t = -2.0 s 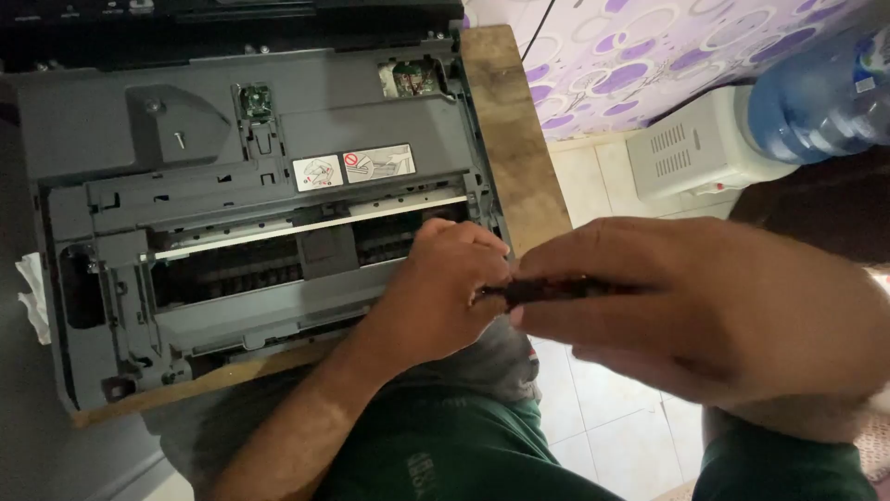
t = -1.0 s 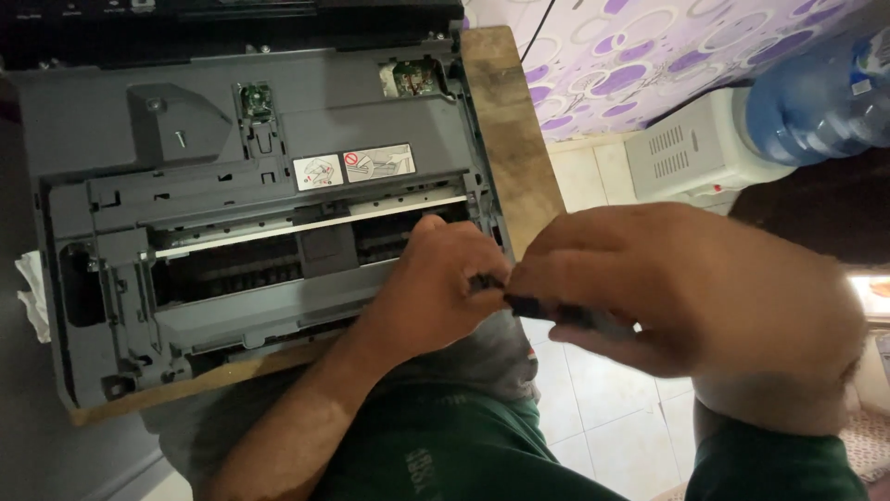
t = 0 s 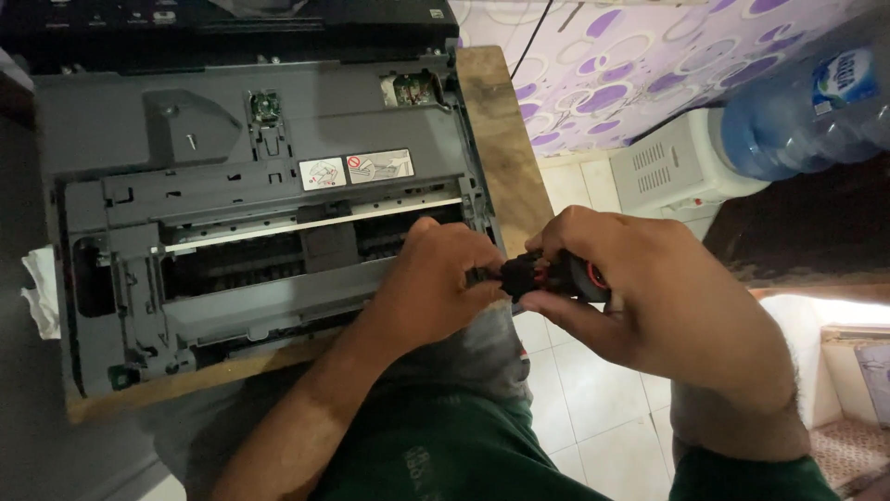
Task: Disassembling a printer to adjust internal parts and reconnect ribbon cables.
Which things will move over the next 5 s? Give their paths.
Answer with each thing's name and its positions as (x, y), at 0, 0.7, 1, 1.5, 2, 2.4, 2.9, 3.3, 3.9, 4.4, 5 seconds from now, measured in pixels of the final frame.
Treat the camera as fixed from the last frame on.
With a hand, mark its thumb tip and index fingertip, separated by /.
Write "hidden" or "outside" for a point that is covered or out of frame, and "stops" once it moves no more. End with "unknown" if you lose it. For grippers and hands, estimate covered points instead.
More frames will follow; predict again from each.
black and red multi-bit screwdriver: (551, 277) (553, 266) (582, 300) (535, 336) (530, 351) (519, 335) (564, 268) (521, 281) (531, 282) (523, 274) outside
small silver screw: (192, 142) (192, 142) (192, 142) (192, 142) hidden hidden hidden hidden hidden (54, 369) (126, 418)
left hand: (505, 297)/(498, 282) (495, 301)/(497, 276) (313, 288)/(303, 251) (229, 273)/(217, 231) (93, 208)/(115, 190) (106, 188)/(105, 190) outside outside outside (19, 403)/outside (88, 449)/(50, 447)
right hand: (533, 315)/(543, 263) (538, 304)/(546, 254) (560, 349)/(633, 235) (455, 355)/(469, 301) (467, 365)/(479, 310) (485, 356)/(488, 302) (543, 248)/(517, 287) (495, 295)/(495, 255) (499, 295)/(502, 250) (516, 287)/(506, 236) outside

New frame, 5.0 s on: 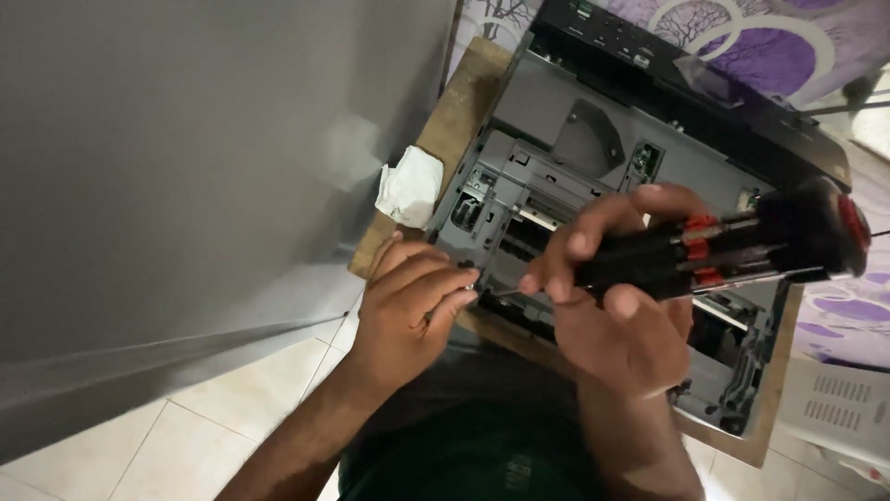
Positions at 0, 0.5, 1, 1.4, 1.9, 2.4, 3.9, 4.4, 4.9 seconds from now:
black and red multi-bit screwdriver: (702, 253) (634, 243) (611, 263) (556, 259) (530, 244) (502, 246) (504, 295) (515, 289) (513, 297)
left hand: (472, 295)/(473, 279) (489, 299)/(485, 291) (478, 297)/(483, 291) (476, 305)/(476, 299) (469, 296)/(457, 298) (463, 295)/(444, 298) (455, 301)/(454, 299) (469, 307)/(468, 295) (448, 297)/(476, 276)
right hand: (617, 289)/(649, 189) (557, 286)/(580, 197) (537, 305)/(558, 222) (497, 307)/(492, 228) (487, 292)/(473, 219) (460, 297)/(444, 232) (503, 340)/(479, 256) (489, 337)/(464, 242) (507, 342)/(474, 257)

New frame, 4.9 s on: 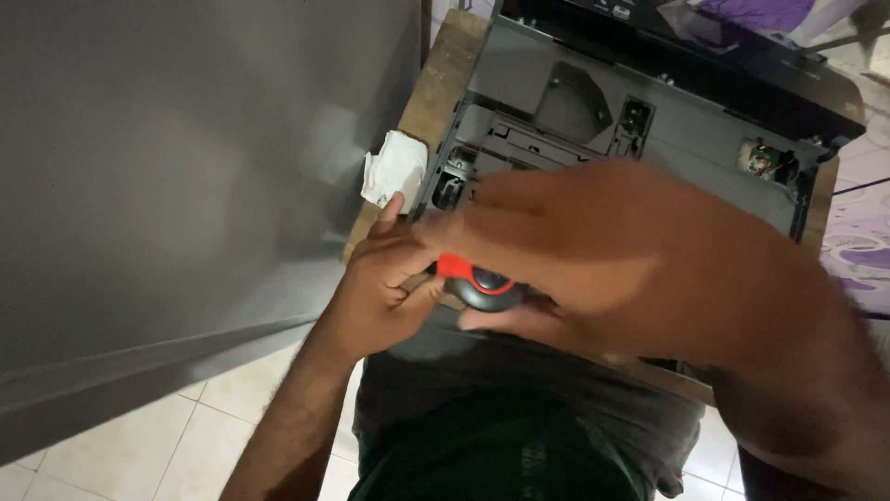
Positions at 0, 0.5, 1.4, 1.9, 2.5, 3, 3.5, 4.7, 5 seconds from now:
black and red multi-bit screwdriver: (476, 278) (480, 264) (487, 237) (476, 235) (491, 254) (487, 253) (462, 303) (467, 292) (469, 285)
left hand: (434, 279)/(459, 255) (433, 290)/(455, 277) (445, 281)/(440, 284) (455, 280)/(473, 257) (444, 278)/(434, 276) (445, 275)/(446, 267) (440, 285)/(463, 268) (442, 277)/(437, 272) (435, 266)/(428, 270)
right hand: (474, 325)/(429, 240) (452, 317)/(423, 286) (491, 279)/(425, 257) (493, 284)/(413, 270) (491, 290)/(433, 283) (447, 281)/(536, 237) (483, 322)/(488, 273) (459, 326)/(485, 260) (440, 302)/(471, 239)

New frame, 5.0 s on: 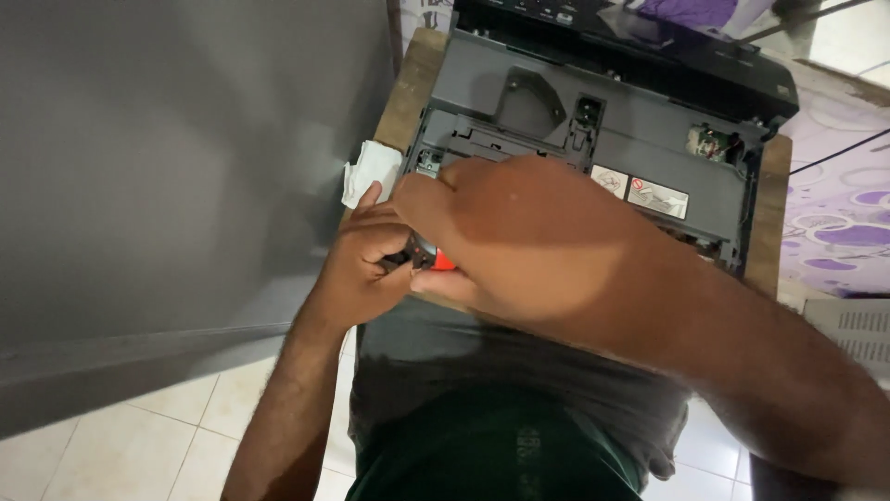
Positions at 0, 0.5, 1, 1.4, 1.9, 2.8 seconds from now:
black and red multi-bit screwdriver: (431, 256) (426, 265) (426, 252) (345, 141) (367, 124) (396, 138)
opened gray and black printer: (581, 161) (581, 161) (581, 161) (581, 161) (581, 161) (576, 184)
left hand: (415, 263)/(408, 267) (417, 266)/(389, 270) (426, 273)/(428, 250) (366, 214)/(372, 140) (374, 163)/(366, 157) (380, 196)/(380, 155)
right hand: (411, 280)/(434, 220) (413, 288)/(423, 222) (432, 291)/(434, 227) (353, 208)/(309, 55) (792, 300)/(838, 93) (678, 304)/(751, 220)

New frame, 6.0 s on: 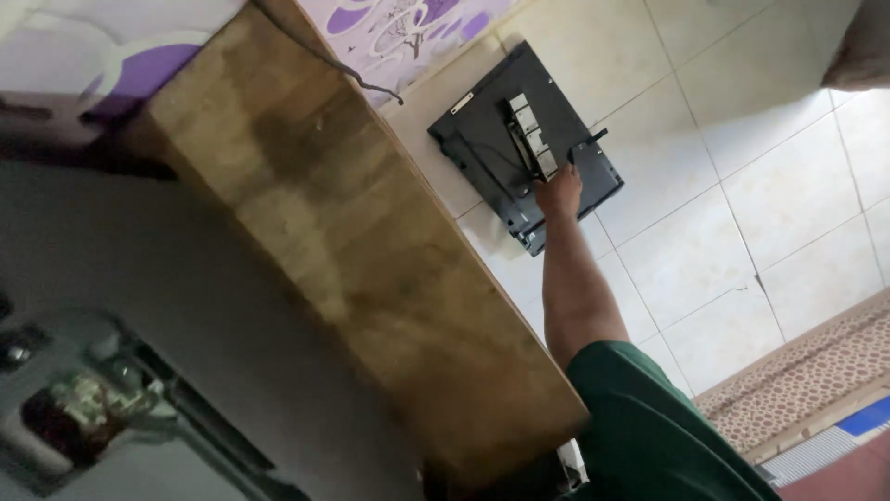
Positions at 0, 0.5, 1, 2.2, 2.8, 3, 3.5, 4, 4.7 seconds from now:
curved white and black paper guide cover: (530, 136) (536, 133) (628, 133) outside outside outside outside outside outside
right hand: (536, 181)/(560, 171) (528, 180)/(560, 172) (633, 221)/(652, 194) outside outside outside outside outside outside

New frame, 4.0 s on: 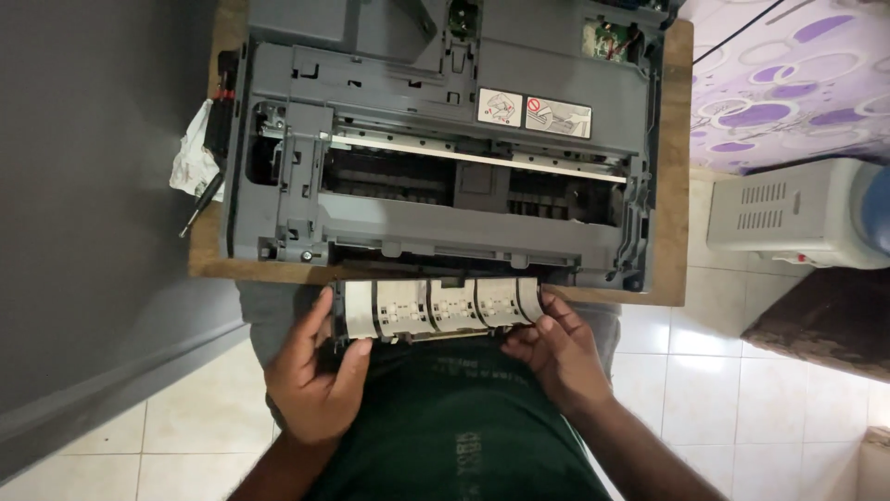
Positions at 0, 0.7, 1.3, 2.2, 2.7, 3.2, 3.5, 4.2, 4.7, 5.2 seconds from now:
curved white and black paper guide cover: (438, 308) (445, 308) (441, 307) (424, 305) (375, 307) (376, 305) (376, 306) (374, 303) (420, 292) (445, 268)
left hand: (364, 345)/(326, 297) (366, 351)/(331, 301) (364, 339)/(328, 293) (348, 348)/(319, 297) (345, 338)/(325, 289) (347, 328)/(324, 289) (350, 332)/(329, 289) (347, 327)/(326, 285) (351, 320)/(312, 285) (367, 319)/(318, 274)
right hand: (543, 319)/(529, 294) (560, 313)/(551, 296) (559, 318)/(547, 306) (417, 403)/(407, 310) (319, 365)/(308, 276) (313, 364)/(312, 269) (328, 368)/(325, 271) (347, 368)/(329, 271) (430, 355)/(384, 247) (512, 286)/(541, 209)

